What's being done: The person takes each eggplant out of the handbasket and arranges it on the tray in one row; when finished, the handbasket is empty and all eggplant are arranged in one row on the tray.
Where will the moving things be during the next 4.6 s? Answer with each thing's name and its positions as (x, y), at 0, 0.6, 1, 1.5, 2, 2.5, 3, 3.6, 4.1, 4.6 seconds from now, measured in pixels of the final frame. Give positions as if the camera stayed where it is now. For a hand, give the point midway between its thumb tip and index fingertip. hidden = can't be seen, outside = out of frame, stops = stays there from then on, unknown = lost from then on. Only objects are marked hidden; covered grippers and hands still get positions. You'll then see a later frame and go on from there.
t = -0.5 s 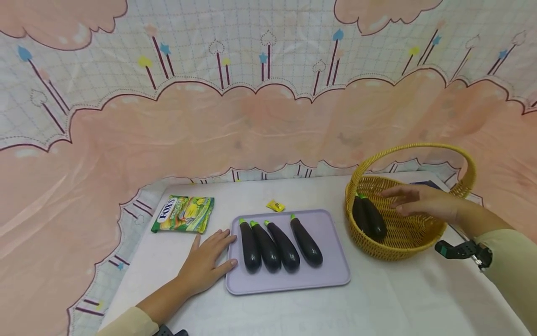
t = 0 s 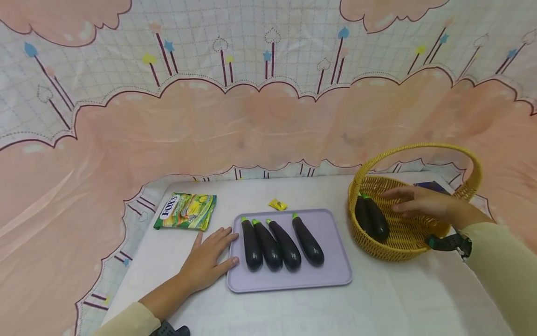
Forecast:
dark purple eggplant with green stem: (377, 219) (377, 221) (378, 220) (380, 221) (385, 216) (393, 231) (362, 245) (327, 235) (323, 240) (320, 245)
right hand: (380, 202) (367, 210) (366, 211) (366, 211) (373, 208) (379, 219) (349, 234) (315, 226) (310, 231) (310, 232)

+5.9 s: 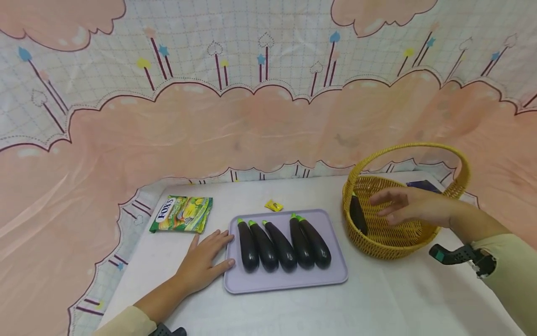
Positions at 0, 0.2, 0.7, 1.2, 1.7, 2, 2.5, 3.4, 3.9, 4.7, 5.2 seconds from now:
dark purple eggplant with green stem: (357, 215) (357, 215) (357, 215) (357, 215) (355, 216) (355, 213) (360, 213) (365, 217) (357, 241) (320, 242) (315, 250)
right hand: (373, 210) (374, 205) (367, 202) (356, 208) (349, 211) (349, 209) (355, 204) (370, 207) (364, 223) (316, 228) (313, 230)

